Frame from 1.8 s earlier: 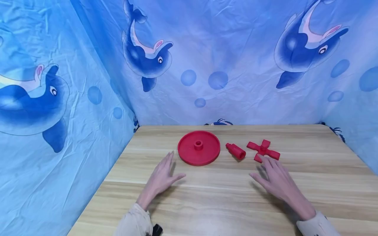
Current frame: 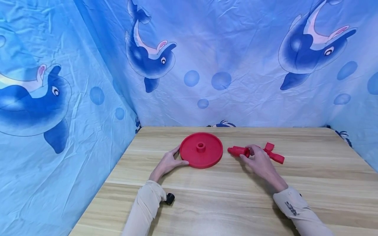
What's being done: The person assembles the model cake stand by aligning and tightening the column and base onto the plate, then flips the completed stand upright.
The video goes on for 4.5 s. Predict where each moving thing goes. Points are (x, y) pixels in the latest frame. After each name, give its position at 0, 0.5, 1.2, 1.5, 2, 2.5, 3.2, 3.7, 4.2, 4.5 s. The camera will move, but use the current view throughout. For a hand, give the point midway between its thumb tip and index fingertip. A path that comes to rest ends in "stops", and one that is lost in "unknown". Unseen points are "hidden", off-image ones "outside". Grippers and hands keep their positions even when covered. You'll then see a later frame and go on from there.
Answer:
red cylindrical column: (239, 151) (239, 148) (227, 144) (222, 144) (215, 142) (209, 142) (206, 141) (201, 140) stops
right hand: (241, 153) (242, 148) (227, 145) (222, 144) (213, 142) (209, 141) (204, 138) (198, 135) stops

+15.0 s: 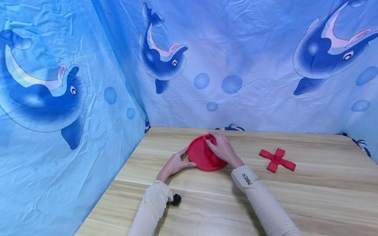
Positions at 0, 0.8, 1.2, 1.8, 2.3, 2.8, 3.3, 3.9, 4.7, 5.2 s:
right hand: (205, 137) (205, 138) (205, 137) (205, 137) (205, 138) (205, 138) (205, 138) (205, 138) (207, 138) (224, 143)

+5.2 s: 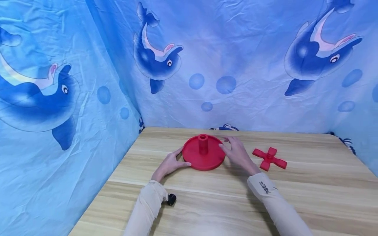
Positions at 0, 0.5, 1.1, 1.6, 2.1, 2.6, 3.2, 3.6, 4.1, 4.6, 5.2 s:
red cross-shaped base: (269, 158) (269, 158) (269, 158) (269, 158) (269, 158) (269, 158) (269, 157) (269, 157) (269, 157) (267, 156) (258, 152)
right hand: (219, 142) (234, 144) (253, 147) (270, 150) (279, 153) (282, 161) (279, 164) (280, 165) (281, 163) (279, 163) (270, 159)

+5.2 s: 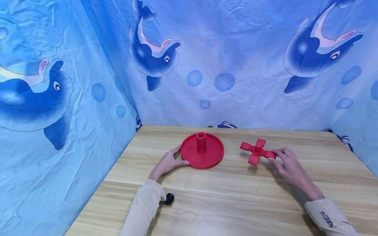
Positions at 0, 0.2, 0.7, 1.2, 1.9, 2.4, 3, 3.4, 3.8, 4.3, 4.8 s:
red cross-shaped base: (257, 151) (252, 150) (241, 149) (233, 149) (222, 150) (216, 149) (210, 149) (207, 148) (203, 145) (202, 138) (201, 132)
right hand: (269, 158) (263, 157) (252, 155) (243, 154) (232, 154) (225, 153) (219, 151) (216, 148) (213, 146) (211, 136) (209, 136)

